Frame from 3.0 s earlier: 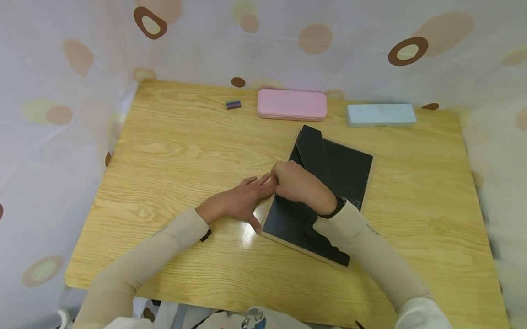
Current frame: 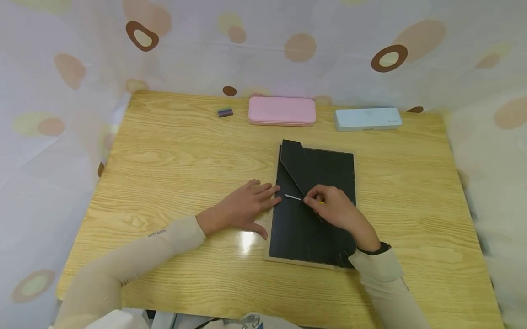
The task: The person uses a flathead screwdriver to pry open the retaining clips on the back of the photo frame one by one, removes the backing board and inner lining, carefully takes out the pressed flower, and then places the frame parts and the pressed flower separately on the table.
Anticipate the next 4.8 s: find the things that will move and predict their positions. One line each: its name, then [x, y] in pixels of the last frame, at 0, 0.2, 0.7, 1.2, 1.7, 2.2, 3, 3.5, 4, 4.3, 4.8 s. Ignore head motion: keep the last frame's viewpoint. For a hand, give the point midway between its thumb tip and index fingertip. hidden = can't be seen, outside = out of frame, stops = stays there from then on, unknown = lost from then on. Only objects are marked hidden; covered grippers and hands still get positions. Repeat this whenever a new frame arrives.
yellow-handled flathead screwdriver: [311, 200] [313, 199] [314, 197] [313, 197] [304, 190] [301, 189] [299, 188] [291, 185] hidden hidden hidden
left hand: [279, 216] [281, 220] [287, 224] [275, 187] [276, 186] [279, 187] [281, 189] [281, 189] [275, 194] stops
right hand: [310, 199] [311, 198] [312, 196] [310, 195] [302, 191] [301, 189] [296, 190] [290, 189] [280, 185] [273, 188] [281, 182]

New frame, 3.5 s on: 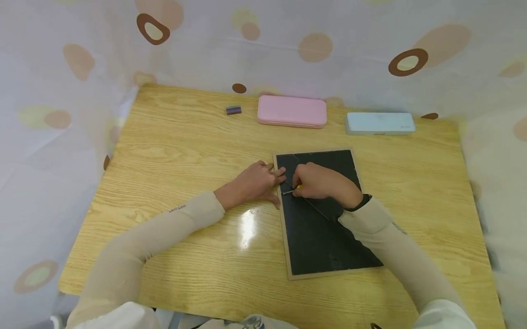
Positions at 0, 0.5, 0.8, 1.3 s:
right hand: [298, 192] [288, 188] [281, 191] [289, 185]

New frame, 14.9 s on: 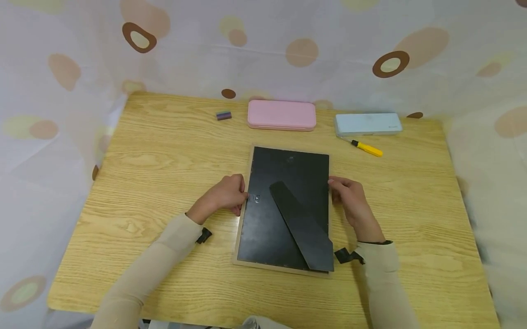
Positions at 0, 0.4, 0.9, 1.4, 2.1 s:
right hand: [332, 179] [333, 178] [334, 178] [325, 196] unknown

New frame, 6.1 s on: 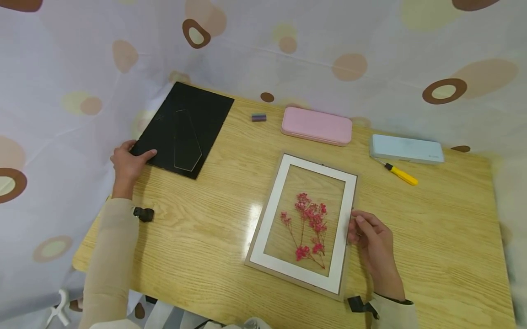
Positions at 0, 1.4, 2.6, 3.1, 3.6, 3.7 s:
left hand: [155, 146] [158, 148] [237, 177] [278, 244] [278, 249] unknown
right hand: [356, 213] [355, 213] [335, 242] [326, 257] stops

